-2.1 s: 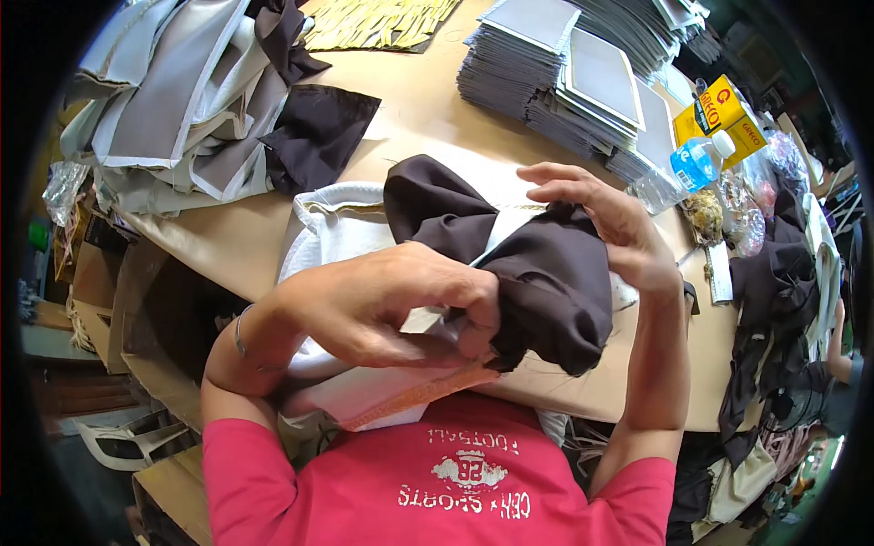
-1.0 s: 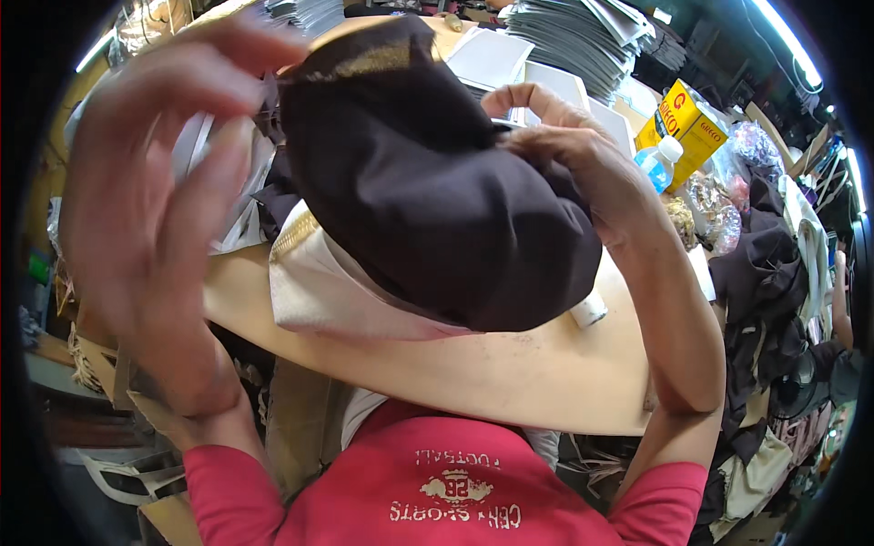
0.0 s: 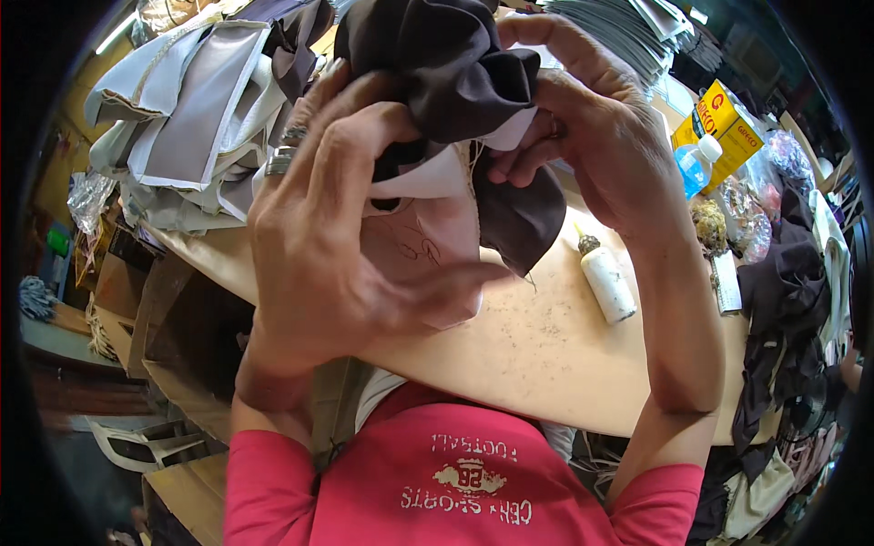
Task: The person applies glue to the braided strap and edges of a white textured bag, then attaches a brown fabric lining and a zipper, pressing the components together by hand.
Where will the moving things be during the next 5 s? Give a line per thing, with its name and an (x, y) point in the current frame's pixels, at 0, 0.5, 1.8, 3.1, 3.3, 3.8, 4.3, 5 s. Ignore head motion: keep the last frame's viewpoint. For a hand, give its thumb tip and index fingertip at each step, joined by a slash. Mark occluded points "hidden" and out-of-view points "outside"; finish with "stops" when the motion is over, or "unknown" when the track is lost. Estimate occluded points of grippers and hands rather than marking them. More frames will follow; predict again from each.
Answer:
white textured bag with brown lining: (444, 171) (418, 192) (393, 216) (419, 336) (430, 345) (431, 346) (429, 360) (429, 354)
left hand: (441, 200)/(406, 107) (385, 199)/(363, 142) (316, 119)/(312, 56) (475, 304)/(456, 252) (480, 309)/(467, 266) (478, 316)/(458, 291) (474, 327)/(462, 302) (459, 322)/(453, 297)
right hand: (545, 73)/(495, 33) (472, 154)/(503, 57) (470, 283)/(461, 260) (617, 300)/(631, 276) (595, 289)/(611, 251) (563, 252)/(567, 241) (552, 271)/(546, 263) (541, 279)/(550, 263)

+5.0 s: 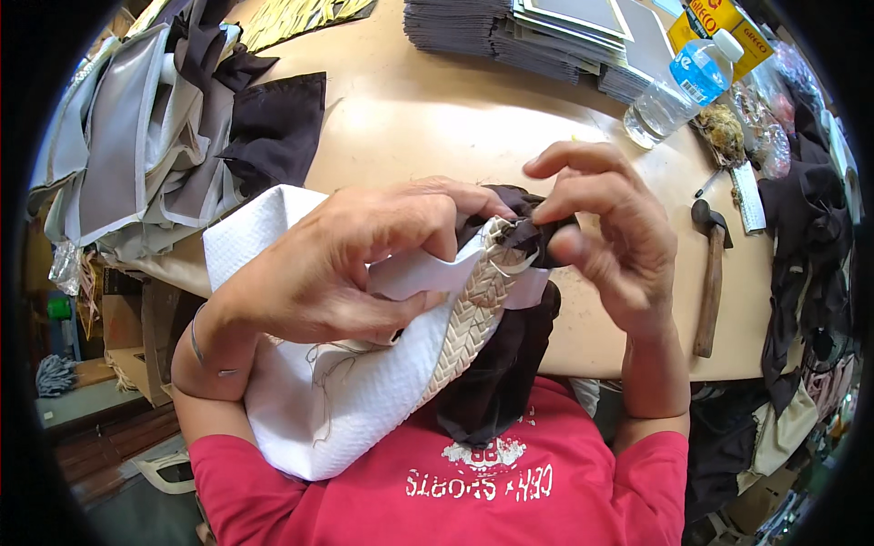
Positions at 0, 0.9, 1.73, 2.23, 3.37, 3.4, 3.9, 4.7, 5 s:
white textured bag with brown lining: (396, 358) (391, 370) (393, 339) (390, 340) (391, 338) (392, 337) (391, 336) (376, 327) (380, 334)
white glue bottle with yellow nozzle: (628, 205) (628, 205) (707, 239) (663, 292) (648, 296) (642, 294) (649, 302) (659, 233) (633, 244)
left hand: (432, 303)/(410, 280) (432, 315)/(470, 302) (476, 303)/(487, 227) (468, 299)/(471, 243) (458, 291)/(457, 225) (458, 289)/(456, 223) (451, 283)/(450, 216) (417, 247)/(421, 169) (434, 270)/(431, 225)
right hand: (536, 226)/(545, 203) (576, 221)/(568, 185) (753, 283)/(763, 199) (688, 363)/(736, 282) (664, 341)/(719, 324) (659, 339)/(717, 322) (674, 351)/(730, 329) (705, 291)/(707, 201) (679, 284)/(666, 208)

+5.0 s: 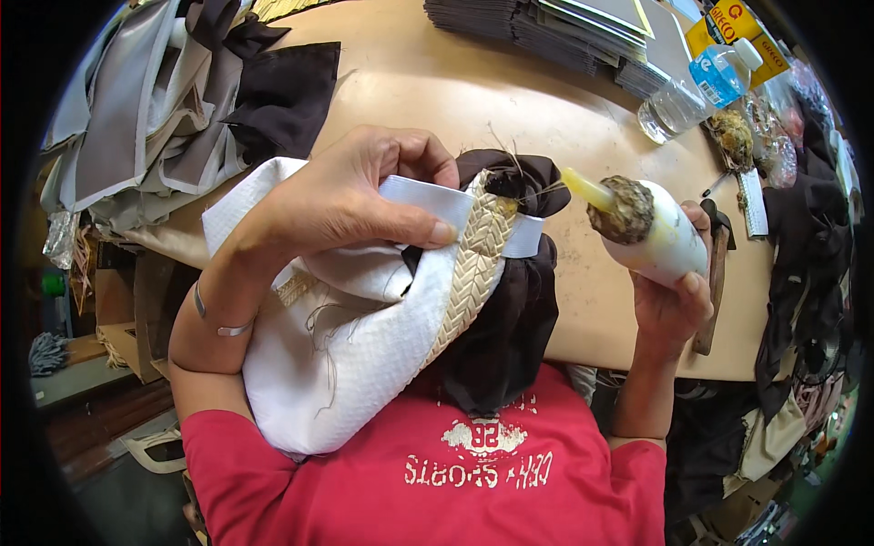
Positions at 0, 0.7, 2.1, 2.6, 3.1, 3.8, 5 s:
white textured bag with brown lining: (389, 307) (393, 301) (380, 278) (386, 305) (377, 287) (373, 286) (361, 282)
white glue bottle with yellow nozzle: (653, 232) (687, 265) (645, 250) (656, 250) (663, 260) (613, 236) (563, 265)
left hand: (452, 241)/(449, 196) (462, 155)/(446, 163) (455, 119)/(459, 122) (404, 236)/(428, 208) (407, 262)/(452, 154) (413, 220)/(448, 138) (391, 215)/(451, 131)
right hand: (693, 276)/(682, 201) (731, 348)/(753, 243) (656, 317)/(738, 246) (705, 295)/(695, 223) (711, 312)/(716, 234) (624, 284)/(690, 234) (580, 309)/(630, 289)

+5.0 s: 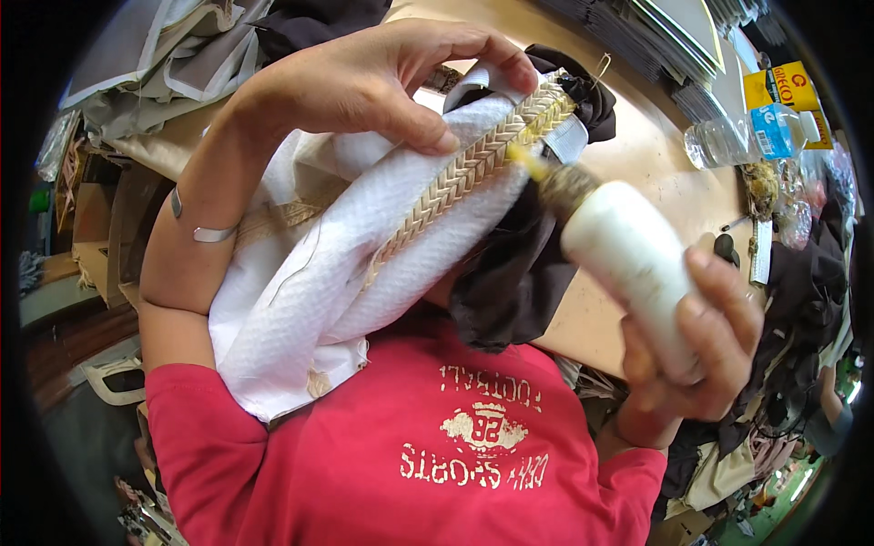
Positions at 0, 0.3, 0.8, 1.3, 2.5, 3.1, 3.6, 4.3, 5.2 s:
white glue bottle with yellow nozzle: (628, 262) (602, 274) (591, 278) (561, 303) (552, 303) (616, 273) (654, 260) (683, 237) (584, 297)
right hand: (629, 311)/(697, 305) (600, 325)/(656, 336) (594, 332)/(637, 352) (587, 337)/(618, 350) (572, 349)/(608, 362) (625, 314)/(694, 323) (663, 297)/(736, 280) (672, 285)/(744, 267) (601, 353)/(672, 315)

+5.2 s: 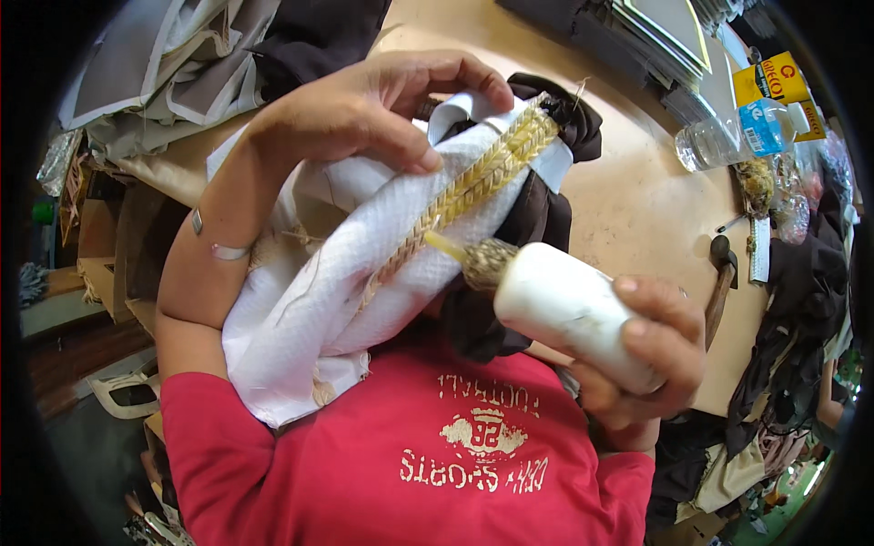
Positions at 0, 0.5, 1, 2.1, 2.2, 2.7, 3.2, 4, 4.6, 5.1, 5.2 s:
white textured bag with brown lining: (389, 239) (341, 279) (263, 304) outside outside outside outside outside outside outside outside
white glue bottle with yellow nozzle: (567, 307) (667, 254) (656, 253) (652, 252) stops
left hand: (434, 176)/(507, 103) (422, 274)/(395, 213) (389, 180)/(375, 148) outside outside outside (251, 21)/(235, 12) outside outside outside outside
right hand: (588, 360)/(655, 321) (685, 279)/(693, 261) (658, 278)/(681, 257) (654, 280)/(677, 256) (654, 280)/(678, 256) (650, 283)/(676, 259) (694, 290)/(731, 276) (681, 258)/(704, 233) (677, 258)/(696, 234) stops

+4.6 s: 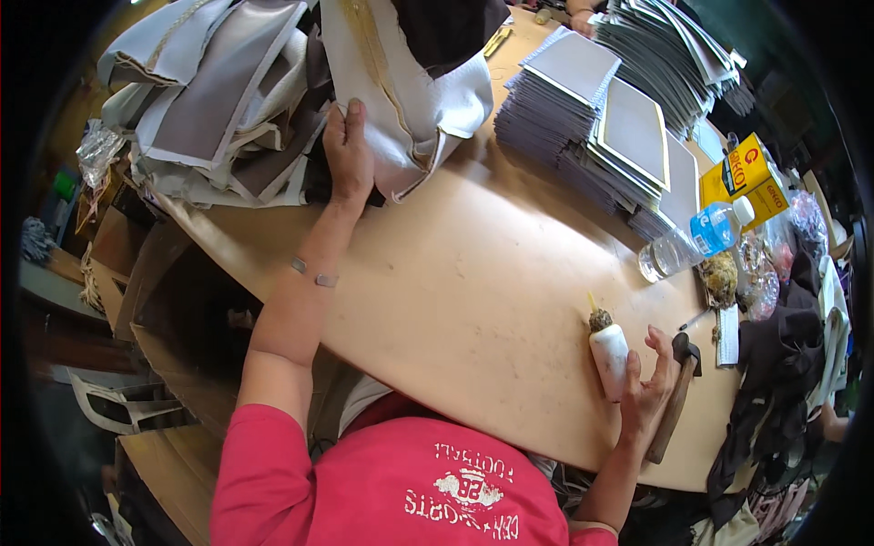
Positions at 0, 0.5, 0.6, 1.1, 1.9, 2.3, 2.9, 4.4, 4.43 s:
white textured bag with brown lining: (410, 82) (396, 100) (384, 95) (381, 103) (397, 102) (380, 97) stops
white textured bag with brown lining: hidden hidden hidden hidden hidden (812, 340) (806, 342) (787, 360) (791, 361)
left hand: (357, 103)/(364, 98) (348, 107)/(352, 100) (338, 107)/(342, 99) (334, 121)/(337, 118) (387, 43)/(379, 30) (386, 41)/(374, 14) (458, 262)/(489, 230) (473, 299)/(494, 282) (473, 299)/(493, 283)
right hand: (636, 356)/(653, 334) (633, 357)/(648, 334) (632, 357)/(648, 335) (631, 357)/(644, 334) (633, 363)/(646, 341) (661, 354)/(676, 338) (781, 362)/(796, 356) (767, 360)/(777, 371) (770, 363)/(776, 372)

